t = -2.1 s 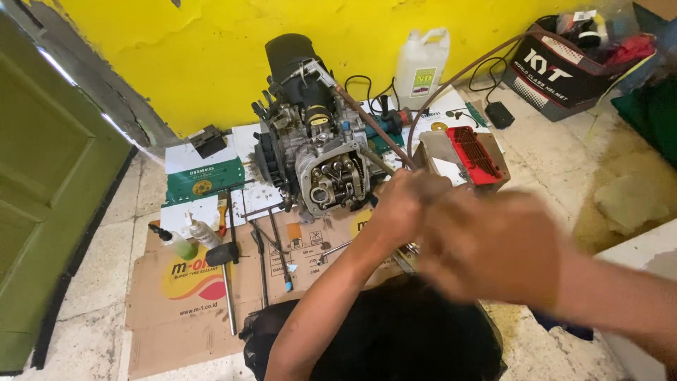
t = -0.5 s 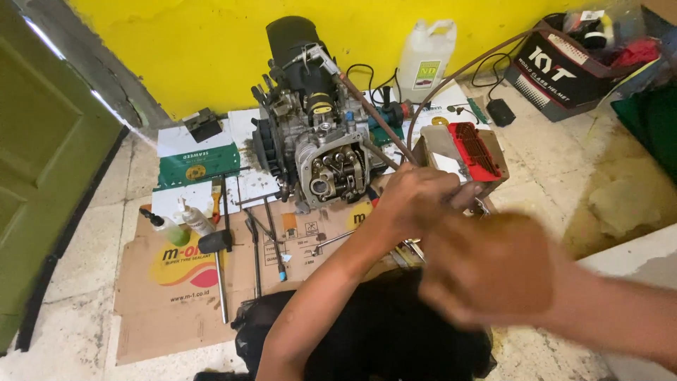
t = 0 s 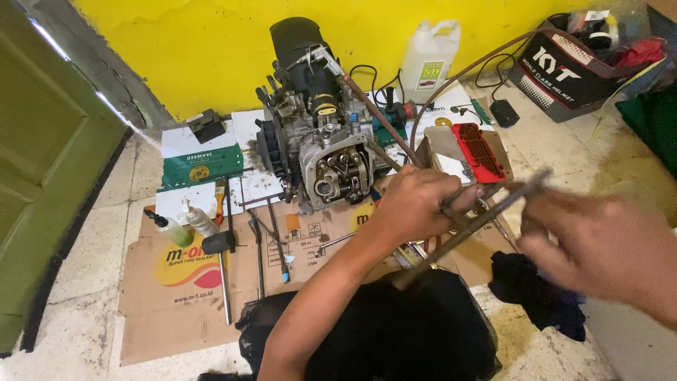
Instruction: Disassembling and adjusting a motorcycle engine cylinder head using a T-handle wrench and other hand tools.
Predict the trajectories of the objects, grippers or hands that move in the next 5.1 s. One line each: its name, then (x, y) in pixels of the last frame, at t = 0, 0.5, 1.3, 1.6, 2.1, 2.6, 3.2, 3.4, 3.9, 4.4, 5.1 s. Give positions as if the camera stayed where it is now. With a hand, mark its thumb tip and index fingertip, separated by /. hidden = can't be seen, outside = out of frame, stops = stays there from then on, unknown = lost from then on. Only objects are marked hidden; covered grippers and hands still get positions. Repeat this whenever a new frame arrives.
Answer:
dark steel T-handle wrench: (449, 214) (445, 209) (447, 206) (448, 209) (448, 212) (448, 203) (452, 220) (452, 211) (449, 224) (443, 217) (439, 224)
left hand: (473, 197)/(454, 213) (464, 190)/(445, 200) (464, 182)/(443, 194) (465, 186)/(450, 199) (466, 188)/(443, 207) (457, 200)/(458, 203) (473, 196)/(454, 211) (463, 204)/(459, 212) (472, 196)/(460, 211) (461, 194)/(434, 210) (459, 187)/(431, 214)
right hand: (528, 238)/(541, 239) (464, 344)/(466, 314) (473, 332)/(477, 310) (519, 216)/(532, 214) (469, 332)/(478, 308) (464, 264)/(465, 244) (530, 242)/(536, 243) (485, 273)/(478, 258) (494, 273)/(497, 267) (458, 345)/(462, 323) (479, 314)/(481, 294)

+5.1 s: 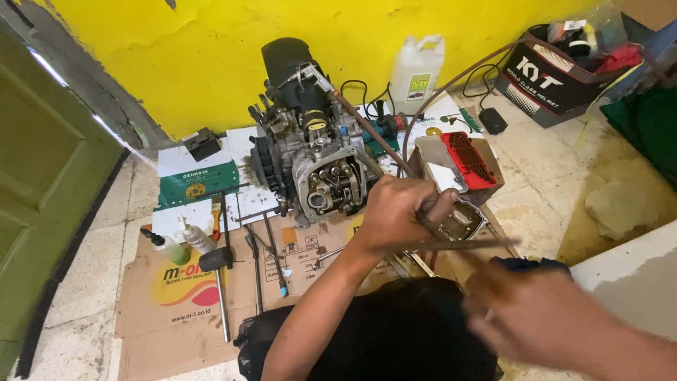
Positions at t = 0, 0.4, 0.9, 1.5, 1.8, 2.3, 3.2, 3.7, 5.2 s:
left hand: (446, 190)/(420, 218) (450, 193)/(425, 218) (454, 196)/(429, 217) (452, 197)/(439, 214) (450, 195)/(426, 216) stops
right hand: (474, 316)/(476, 295) (451, 338)/(450, 311) (454, 326)/(451, 302) (447, 322)/(447, 298) (474, 291)/(484, 275) (478, 299)/(485, 281) (472, 304)/(487, 298) (474, 301)/(480, 284) (471, 365)/(482, 357)

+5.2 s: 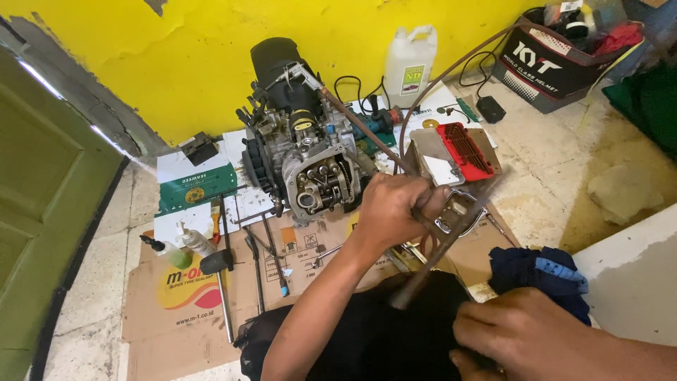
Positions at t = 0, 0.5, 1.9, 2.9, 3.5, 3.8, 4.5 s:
dark steel T-handle wrench: (425, 222) (445, 255) (404, 263) (383, 228) (382, 223) (381, 220) (377, 220)
left hand: (439, 190)/(417, 212) (459, 227)/(446, 236) (402, 263)/(400, 255) (475, 219)/(464, 255) (469, 219)/(457, 259) (455, 218)/(447, 256) (393, 232)/(405, 262)
right hand: (462, 356)/(473, 348) (470, 314)/(470, 272) (431, 281)/(407, 279) (419, 272)/(414, 270) (418, 275)/(408, 281) (416, 274)/(405, 280) (409, 292)/(407, 296)

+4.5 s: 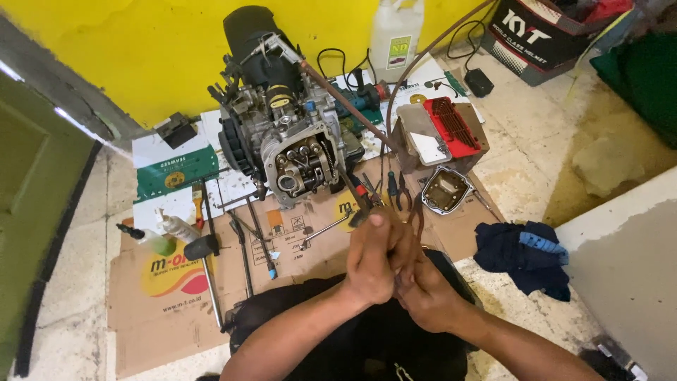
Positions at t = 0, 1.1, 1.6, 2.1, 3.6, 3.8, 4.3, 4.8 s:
dark steel T-handle wrench: (362, 203) (369, 201) (367, 196) (412, 248) (400, 240) (401, 235) (404, 239) (401, 228)
left hand: (378, 217)/(390, 248) (414, 251)/(402, 248) (425, 239)/(412, 236) (415, 241)/(411, 233) (422, 214)/(404, 237) (413, 222)/(405, 223) (423, 210)/(399, 230) (408, 214)/(393, 229)
right hand: (396, 275)/(394, 279) (412, 280)/(413, 240) (406, 280)/(421, 262) (451, 276)/(463, 267) (393, 332)/(406, 321) (421, 341)/(430, 328) (376, 333)/(385, 315) (417, 282)/(426, 267)

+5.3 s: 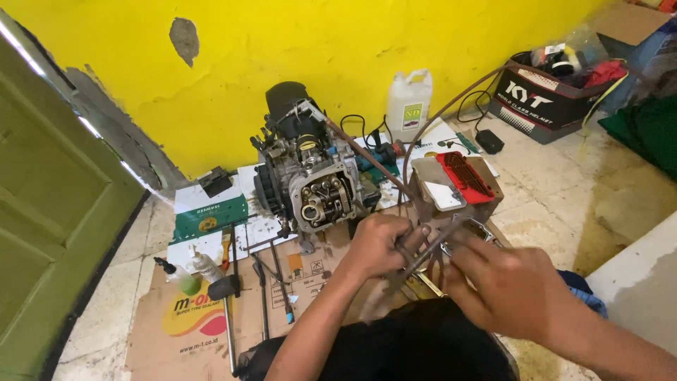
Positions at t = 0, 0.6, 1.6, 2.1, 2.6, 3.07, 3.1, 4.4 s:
dark steel T-handle wrench: (403, 251) (410, 254) (408, 264) (411, 258) (412, 259) (415, 257) (411, 257) (413, 263)
right hand: (448, 274)/(462, 273) (448, 274)/(464, 271) (430, 355)/(434, 334) (418, 367)/(418, 341) (422, 347)/(424, 327) (433, 323)/(437, 311) (431, 337)/(438, 325) (460, 367)/(467, 353)

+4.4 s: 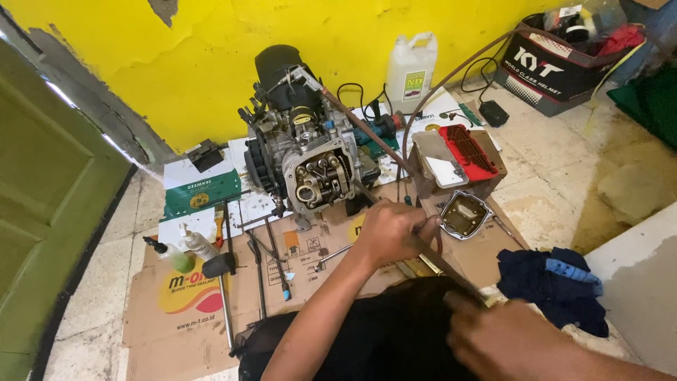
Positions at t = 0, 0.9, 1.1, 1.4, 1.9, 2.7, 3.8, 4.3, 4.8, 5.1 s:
dark steel T-handle wrench: (417, 244) (328, 272) stops
long engine bolt: hidden hidden hidden hidden (361, 178) (357, 184) (360, 187) (366, 190) (360, 193) (378, 196)
left hand: (433, 221)/(413, 237) (364, 259)/(357, 259) (350, 262)/(348, 258) (352, 265)/(347, 255) (360, 267)/(358, 263) (362, 273)/(361, 271) (363, 272)/(363, 269) (369, 267)/(370, 263) stops
right hand: (459, 346)/(467, 332) (423, 281)/(423, 276) (387, 230)/(381, 217) (364, 184)/(361, 175) (361, 177)/(359, 171) (362, 183)/(358, 174) (361, 186)/(361, 178) (368, 200)/(369, 190) (365, 196)/(372, 192) (384, 197)/(392, 190)

